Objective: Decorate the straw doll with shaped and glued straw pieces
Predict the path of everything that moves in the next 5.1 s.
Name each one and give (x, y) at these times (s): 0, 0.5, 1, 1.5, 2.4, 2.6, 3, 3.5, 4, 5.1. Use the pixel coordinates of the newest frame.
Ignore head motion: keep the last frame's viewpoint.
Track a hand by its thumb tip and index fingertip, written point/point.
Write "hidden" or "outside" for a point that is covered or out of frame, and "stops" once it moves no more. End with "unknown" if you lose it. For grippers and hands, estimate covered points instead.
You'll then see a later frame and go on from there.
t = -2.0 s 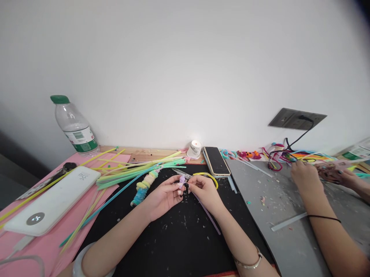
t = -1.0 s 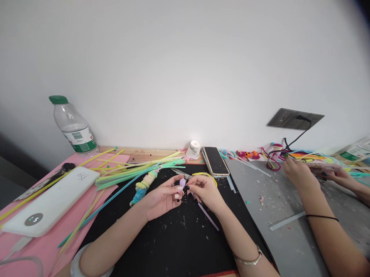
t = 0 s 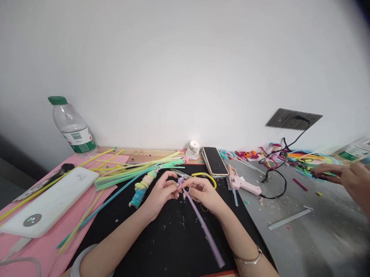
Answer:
lilac pipe cleaner with coiled end: (181, 183) (183, 183) (189, 191) (178, 179) (180, 181) (181, 182) (181, 182) (181, 182) (179, 181) (177, 178)
pink hot glue gun: (242, 183) (242, 183) (242, 183) (235, 179) (219, 175) (207, 184) (204, 184) stops
left hand: (181, 185)/(178, 178) (183, 183)/(178, 181) (188, 195)/(186, 197) (179, 181)/(176, 182) (179, 182)/(176, 183) (178, 185)/(177, 183) (181, 185)/(178, 183) (179, 186)/(176, 183) (176, 185)/(173, 182) (175, 179)/(172, 179)
right hand: (186, 189)/(181, 188) (187, 184)/(187, 185) (189, 180)/(192, 185) (240, 176)/(238, 166) (217, 183)/(215, 183) (205, 191)/(202, 189) (202, 192)/(197, 187) (201, 191)/(195, 184) (201, 194)/(200, 195) (200, 192)/(202, 194)

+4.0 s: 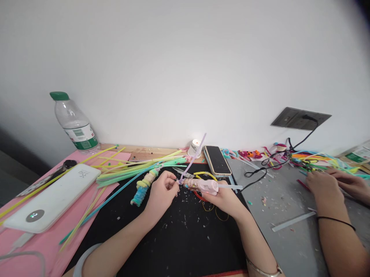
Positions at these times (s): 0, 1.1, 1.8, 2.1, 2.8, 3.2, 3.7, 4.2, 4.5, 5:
pink hot glue gun: (205, 185) (206, 185) (207, 184) (208, 183) (231, 168) (242, 175) (246, 181) stops
left hand: (178, 184)/(175, 181) (177, 178)/(174, 178) (178, 178)/(175, 177) (176, 179)/(175, 177) (180, 177)/(177, 178) (180, 177)/(174, 177) (182, 185)/(181, 184) (185, 185)/(184, 185) (184, 183)/(184, 186) (182, 179)/(182, 182)
right hand: (203, 194)/(202, 195) (202, 192)/(204, 194) (203, 190)/(202, 192) (203, 189)/(207, 192) (228, 173)/(226, 171) (248, 184)/(247, 174) (201, 176)/(202, 164) (196, 183)/(190, 184) (194, 185)/(191, 188) (196, 181)/(196, 187)

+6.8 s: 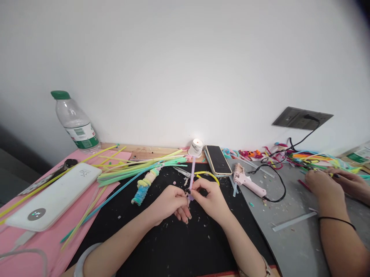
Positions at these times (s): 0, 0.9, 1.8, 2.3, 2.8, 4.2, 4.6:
lilac pipe cleaner with coiled end: (190, 195) (183, 175) (197, 202) (196, 203) (191, 194) (186, 178) (187, 178)
left hand: (187, 205)/(189, 207) (183, 179)/(180, 183) (193, 206)/(190, 210) (193, 212)/(190, 214) (187, 206)/(188, 206) (186, 182)/(183, 188) (185, 183)/(183, 187)
right hand: (192, 190)/(192, 194) (193, 182)/(194, 186) (192, 190)/(193, 188) (190, 193)/(191, 186) (191, 190)/(190, 190) (199, 182)/(195, 188) (194, 182)/(194, 179)

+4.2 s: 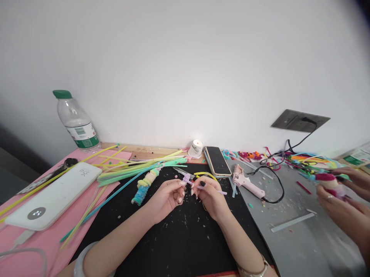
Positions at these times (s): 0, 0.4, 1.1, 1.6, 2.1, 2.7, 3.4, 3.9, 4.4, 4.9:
lilac pipe cleaner with coiled end: (187, 178) (187, 179) (191, 186) (194, 193) (193, 189) (192, 190) (190, 198) (190, 200) (190, 194) (190, 188)
left hand: (186, 182)/(184, 188) (185, 183)/(183, 188) (188, 192)/(187, 196) (192, 201)/(191, 205) (191, 192)/(191, 200) (191, 192)/(187, 200) (193, 192)/(189, 181) (194, 195)/(192, 182) (192, 190)/(189, 191) (190, 189)/(186, 186)
right hand: (199, 183)/(195, 188) (195, 182)/(194, 180) (195, 187)/(190, 182) (196, 193)/(190, 191) (196, 187)/(192, 190) (195, 186)/(192, 188) (194, 193)/(190, 194) (192, 193)/(192, 189) (197, 180)/(200, 183) (194, 174)/(196, 176)

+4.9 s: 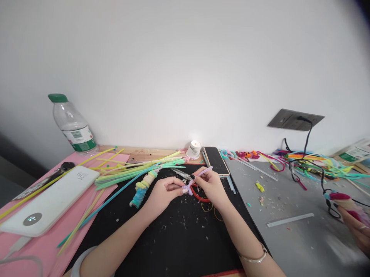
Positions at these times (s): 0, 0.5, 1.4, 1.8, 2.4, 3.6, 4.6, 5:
lilac pipe cleaner with coiled end: (188, 189) (183, 181) (182, 177) (181, 179) (181, 180) (184, 187) stops
left hand: (188, 190)/(185, 187) (182, 183)/(180, 181) (179, 178)/(177, 177) (183, 181)/(181, 178) (182, 182)/(180, 179) (185, 190)/(184, 184) stops
right hand: (192, 175)/(194, 177) (194, 175)/(189, 175) (191, 182)/(190, 175) (187, 183)/(187, 183) (188, 182)/(187, 185) (189, 181)/(189, 185) stops

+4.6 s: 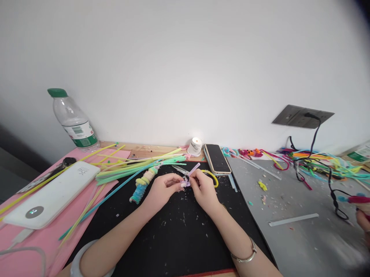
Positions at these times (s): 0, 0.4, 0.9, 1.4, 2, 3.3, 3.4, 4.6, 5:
lilac pipe cleaner with coiled end: (186, 182) (186, 182) (183, 178) (181, 177) (180, 175) (183, 178) (183, 178) (185, 182) (185, 181)
pink hot glue gun: hidden hidden (242, 189) (242, 189) (242, 189) (278, 173) (263, 166) (215, 182) (215, 182)
left hand: (185, 184)/(185, 182) (185, 184)/(185, 183) (180, 180)/(181, 178) (180, 179)/(180, 176) (176, 176)/(175, 178) (177, 176)/(176, 179) (178, 177)/(177, 179) (180, 181)/(180, 183) (180, 182)/(180, 183)
right hand: (191, 177)/(191, 183) (191, 177)/(190, 182) (189, 179)/(184, 179) (189, 179)/(185, 181) (193, 182)/(186, 172) (260, 175)/(256, 172) (242, 171)/(240, 166) (209, 190)/(202, 184) (209, 190)/(202, 183)

